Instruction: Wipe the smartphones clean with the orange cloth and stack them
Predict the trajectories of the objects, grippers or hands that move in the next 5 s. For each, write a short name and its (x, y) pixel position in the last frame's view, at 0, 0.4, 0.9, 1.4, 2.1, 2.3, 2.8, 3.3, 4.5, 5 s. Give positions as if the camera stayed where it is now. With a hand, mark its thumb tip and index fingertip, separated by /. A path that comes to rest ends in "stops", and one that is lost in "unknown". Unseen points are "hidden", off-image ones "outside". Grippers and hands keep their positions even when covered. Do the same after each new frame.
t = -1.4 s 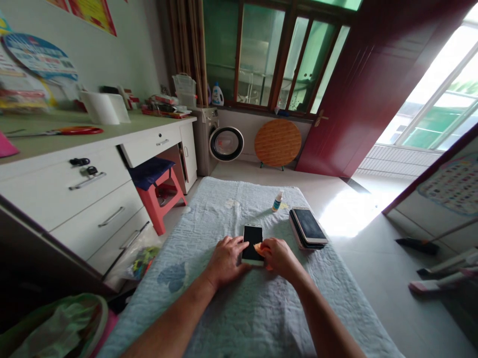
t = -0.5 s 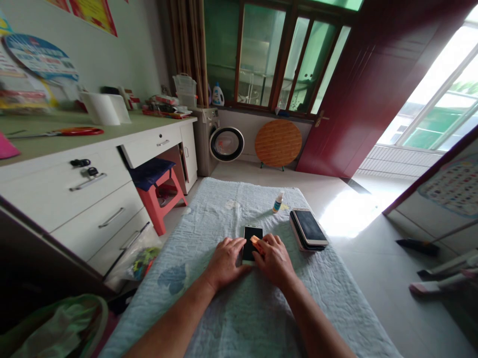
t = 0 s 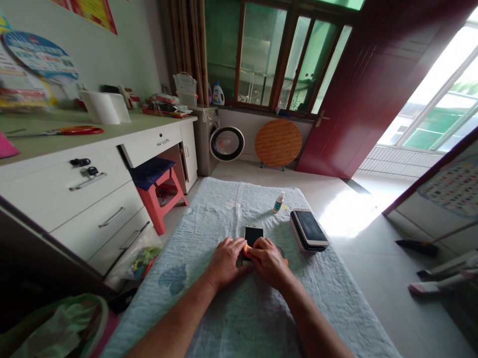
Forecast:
orange cloth: (249, 251) (257, 239) (254, 229) (244, 253) (249, 232) (250, 224) (262, 236) (247, 257) (248, 263) (270, 257)
left hand: (254, 268)/(250, 244) (250, 269)/(250, 243) (253, 270)/(251, 245) (253, 267)/(246, 233) (255, 264)/(253, 246) (253, 263)/(252, 246) (252, 264)/(251, 245) (252, 266)/(251, 245) (246, 255)/(250, 245) (244, 263)/(250, 245)
right hand: (249, 254)/(247, 259) (258, 246)/(254, 239) (258, 232)/(252, 232) (248, 257)/(243, 260) (254, 235)/(249, 238) (254, 226)/(250, 227) (264, 239)/(262, 244) (253, 260)/(250, 266) (247, 264)/(247, 263) (271, 259)/(273, 263)

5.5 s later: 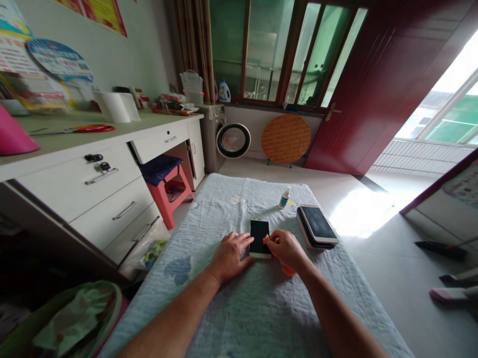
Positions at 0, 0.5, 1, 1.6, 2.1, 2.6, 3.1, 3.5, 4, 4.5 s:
orange cloth: (282, 262) (280, 258) (250, 243) (268, 250) (265, 247) (272, 227) (258, 236) (256, 239) (259, 235) (257, 238)
left hand: (255, 260)/(256, 240) (262, 258)/(255, 236) (252, 248)/(255, 249) (255, 245)/(255, 231) (255, 257)/(254, 231) (255, 264)/(248, 232) (258, 263)/(253, 237) (256, 264)/(252, 233) (254, 265)/(253, 235) (259, 267)/(257, 240)
right hand: (267, 240)/(271, 247) (265, 233)/(269, 240) (251, 248)/(249, 250) (261, 232)/(261, 235) (262, 236)/(261, 238) (272, 226)/(271, 230) (258, 240)/(255, 240) (259, 242)/(252, 241) (262, 239)/(257, 241) (260, 242)/(255, 244)

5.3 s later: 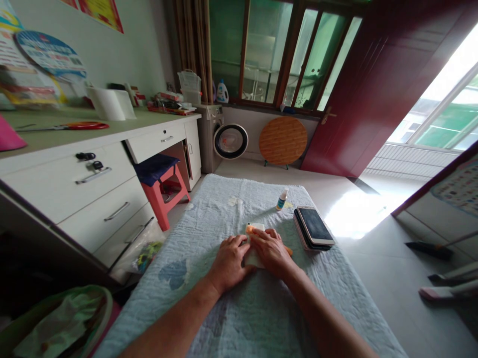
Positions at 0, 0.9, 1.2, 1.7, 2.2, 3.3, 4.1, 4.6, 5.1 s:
orange cloth: (251, 230) (253, 229) (251, 230) (252, 234) (253, 228) (251, 228) (250, 222) (258, 222) (250, 222)
right hand: (254, 243)/(247, 239) (257, 239)/(248, 236) (259, 239)/(250, 236) (257, 243)/(248, 241) (257, 240)/(250, 234) (256, 245)/(247, 232) (254, 224)/(249, 222) (261, 223)/(258, 225) (252, 224)/(248, 225)

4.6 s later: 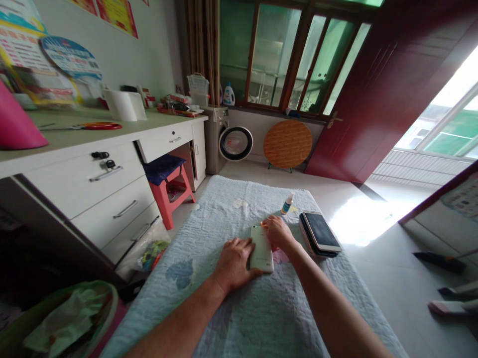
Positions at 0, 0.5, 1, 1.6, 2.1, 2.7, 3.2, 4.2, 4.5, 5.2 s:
orange cloth: (264, 226) (255, 225) (265, 225) (272, 252) (269, 242) (269, 247) (267, 251) (268, 227) (253, 222) (249, 245)
left hand: (265, 274)/(258, 248) (262, 274)/(259, 247) (265, 273)/(258, 247) (262, 273)/(259, 247) (263, 273)/(258, 247) (259, 273)/(258, 246) (260, 272)/(258, 246) (261, 274)/(258, 246) (264, 274)/(258, 245) (256, 267)/(247, 228)
right hand: (267, 227)/(263, 228) (258, 227)/(253, 228) (268, 228)/(263, 229) (276, 261)/(267, 263) (271, 258)/(264, 247) (272, 261)/(265, 259) (273, 269)/(260, 254) (270, 240)/(266, 237) (255, 234)/(250, 228) (251, 265)/(248, 260)

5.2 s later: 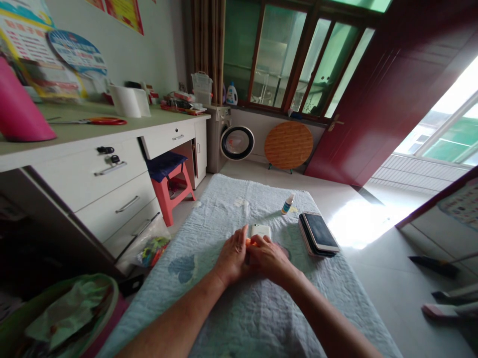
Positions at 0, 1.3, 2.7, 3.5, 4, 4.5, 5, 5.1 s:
orange cloth: (249, 243) (257, 253) (265, 242) (259, 225) (266, 225) (252, 223) stops
left hand: (256, 264)/(248, 226) (250, 271)/(259, 246) stops
right hand: (251, 262)/(248, 257) (267, 265)/(254, 267) (275, 255)/(260, 246) (264, 236)/(255, 233) (271, 233)/(262, 232) (258, 234)/(249, 226) (263, 234)/(256, 228) (258, 234)/(251, 226)

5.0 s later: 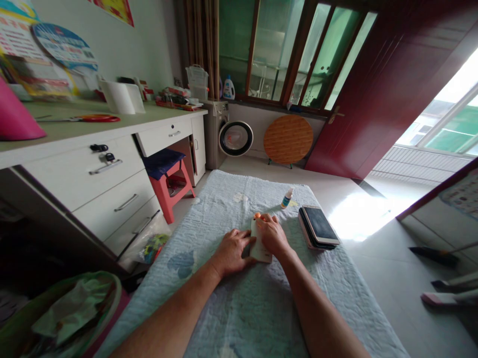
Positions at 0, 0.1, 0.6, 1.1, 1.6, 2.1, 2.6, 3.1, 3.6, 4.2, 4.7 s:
orange cloth: (258, 217) (254, 217) (256, 217) (261, 217) (257, 218) (256, 219) (256, 219) (264, 220) (267, 232) (267, 236) (256, 224)
right hand: (262, 229)/(255, 223) (258, 229)/(250, 221) (261, 229)/(255, 225) (265, 228)/(259, 226) (263, 224)/(255, 221) (259, 220)/(254, 219) (258, 220)/(253, 220) (268, 221)/(261, 218) (272, 239)/(266, 239) (272, 255)/(264, 246) (258, 236)/(251, 228)

